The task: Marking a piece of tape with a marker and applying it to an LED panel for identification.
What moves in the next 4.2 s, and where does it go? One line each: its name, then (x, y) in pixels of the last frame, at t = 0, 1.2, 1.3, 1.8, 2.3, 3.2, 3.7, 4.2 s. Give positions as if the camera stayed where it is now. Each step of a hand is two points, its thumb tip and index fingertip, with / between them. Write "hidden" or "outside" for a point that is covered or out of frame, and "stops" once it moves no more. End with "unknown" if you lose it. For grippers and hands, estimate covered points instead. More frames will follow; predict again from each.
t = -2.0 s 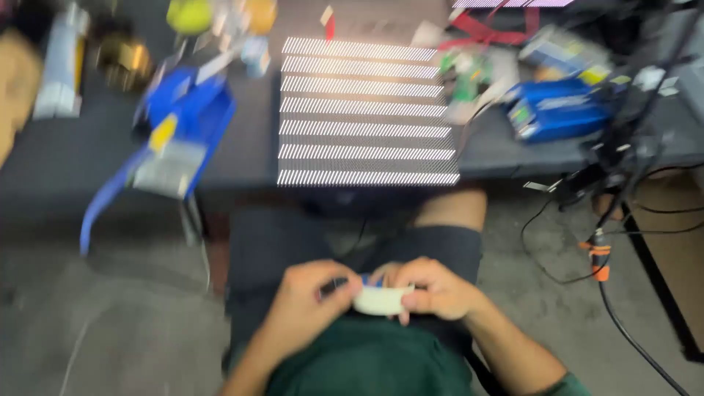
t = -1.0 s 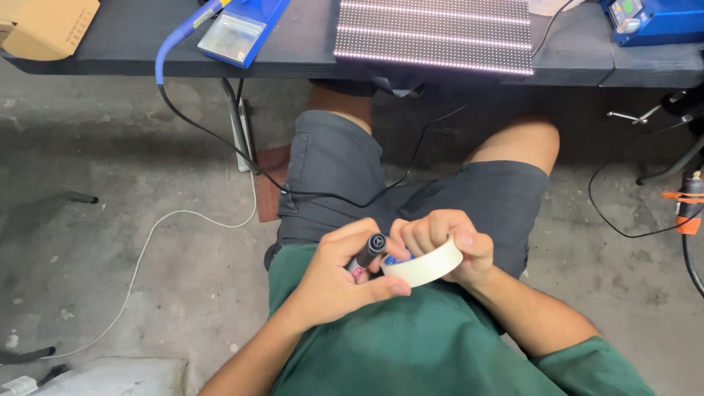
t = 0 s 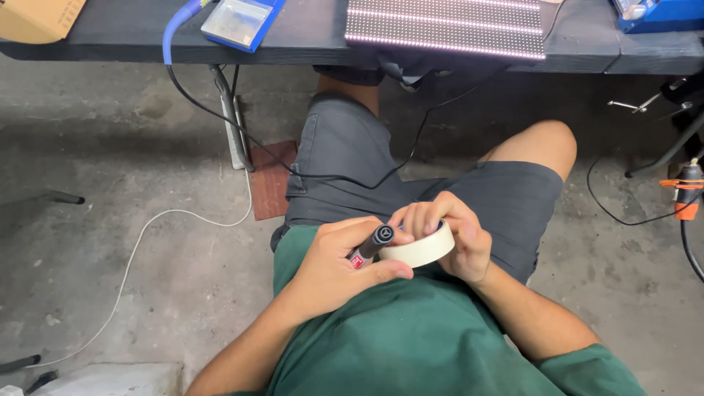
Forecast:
roll of cream masking tape: (418, 246) (397, 243) (401, 241) (406, 244) (406, 240) (387, 263) (390, 266) (385, 269)
marker with light blue barrel: (361, 257) (341, 243) (341, 235) (347, 235) (353, 238) (345, 223) (369, 172) (371, 208)
black marker cap: (377, 240) (348, 227) (340, 213) (347, 213) (361, 218) (298, 205) hidden hidden
left hand: (415, 267)/(410, 242) (398, 263)/(391, 221) (385, 254)/(381, 218) (393, 247)/(390, 219) (405, 246)/(402, 219) (338, 195)/(342, 192) (367, 213)/(382, 215) (409, 246)/(405, 221)
right hand: (468, 223)/(430, 236) (404, 291)/(400, 244) (410, 287)/(400, 250) (410, 297)/(402, 257) (399, 276)/(395, 242) (401, 254)/(389, 259) (399, 274)/(377, 260) (397, 241)/(392, 265)

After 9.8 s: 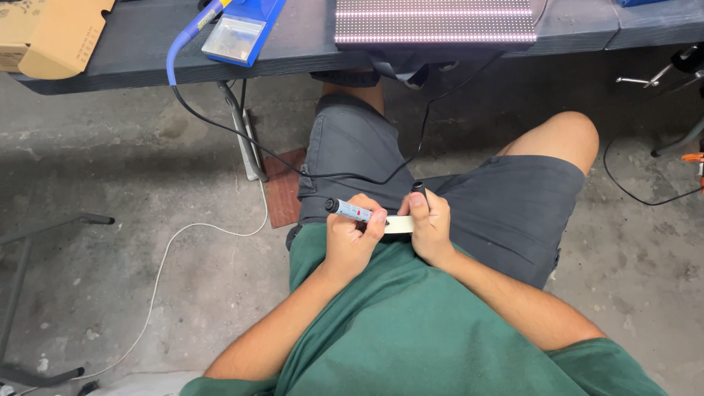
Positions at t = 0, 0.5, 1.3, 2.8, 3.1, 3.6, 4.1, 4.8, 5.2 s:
marker with light blue barrel: (353, 211) (353, 209) (354, 207) (360, 212) (361, 212) (333, 205) (336, 185) (352, 214) (356, 213)
left hand: (384, 208)/(383, 218) (383, 208)/(380, 217) (383, 206)/(381, 217) (391, 213)/(385, 221) (393, 213)/(387, 219) (365, 194)/(369, 198) (360, 181)/(369, 186) (383, 207)/(382, 215) (385, 207)/(384, 216)
right hand: (414, 192)/(399, 214) (414, 191)/(399, 214) (414, 191)/(400, 213) (415, 192)/(400, 214) (414, 193)/(400, 215) (415, 193)/(399, 215) (411, 198)/(400, 224) (422, 189)/(414, 223) (422, 190)/(413, 222)

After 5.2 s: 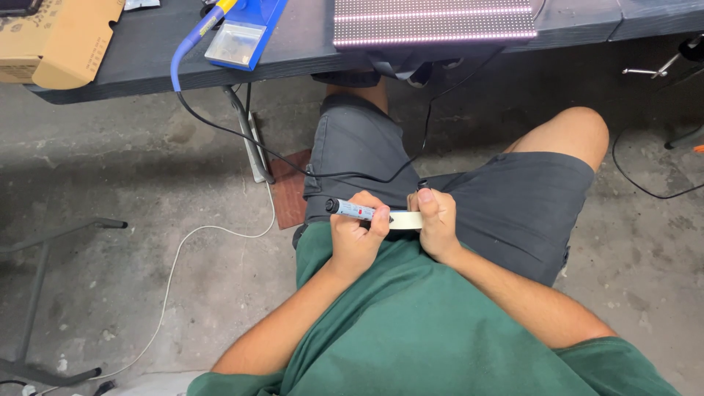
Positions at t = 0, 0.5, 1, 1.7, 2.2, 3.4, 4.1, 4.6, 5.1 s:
roll of cream masking tape: (405, 220) (404, 221) (405, 222) (405, 221) (396, 227) (403, 219) (404, 219) (398, 218) (394, 230)
marker with light blue barrel: (356, 211) (357, 210) (356, 210) (360, 211) (343, 185) (352, 204) (357, 203) (330, 208) (340, 181)
black marker cap: (424, 186) (423, 186) (423, 186) (423, 186) (417, 190) (423, 186) (423, 186) (422, 185) (415, 198)
left hand: (386, 204)/(385, 214) (386, 202)/(385, 214) (386, 203)/(382, 214) (392, 207)/(388, 216) (365, 180)/(375, 185) (379, 198)/(381, 208) (382, 199)/(382, 210) (360, 196)/(366, 198) (356, 174)/(371, 175)
right hand: (423, 187)/(415, 219) (423, 189)/(415, 220) (422, 189)/(414, 221) (422, 189)/(414, 221) (416, 192)/(408, 224) (424, 189)/(415, 223) (425, 188)/(414, 221) (424, 189)/(414, 222) (415, 199)/(405, 233)

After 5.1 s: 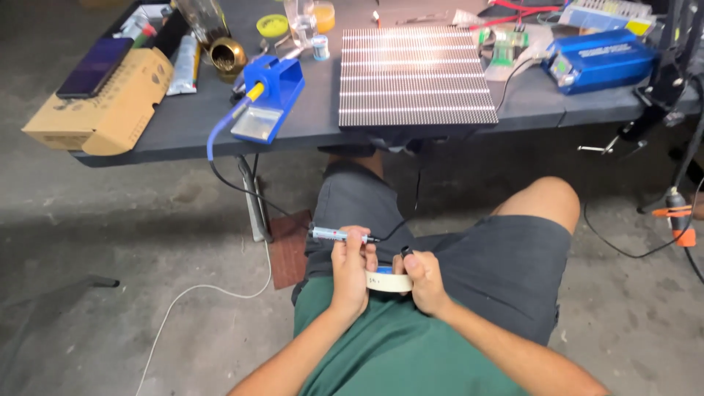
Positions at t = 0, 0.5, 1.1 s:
roll of cream masking tape: (388, 280) (399, 265) (414, 246)
marker with light blue barrel: (339, 235) (340, 221) (359, 213)
black marker cap: (406, 251) (421, 239) (438, 225)
left hand: (354, 230)/(367, 231) (357, 217)/(371, 222) (381, 210)/(392, 219)
right hand: (406, 252)/(398, 284) (423, 243)/(421, 274) (440, 225)/(430, 258)

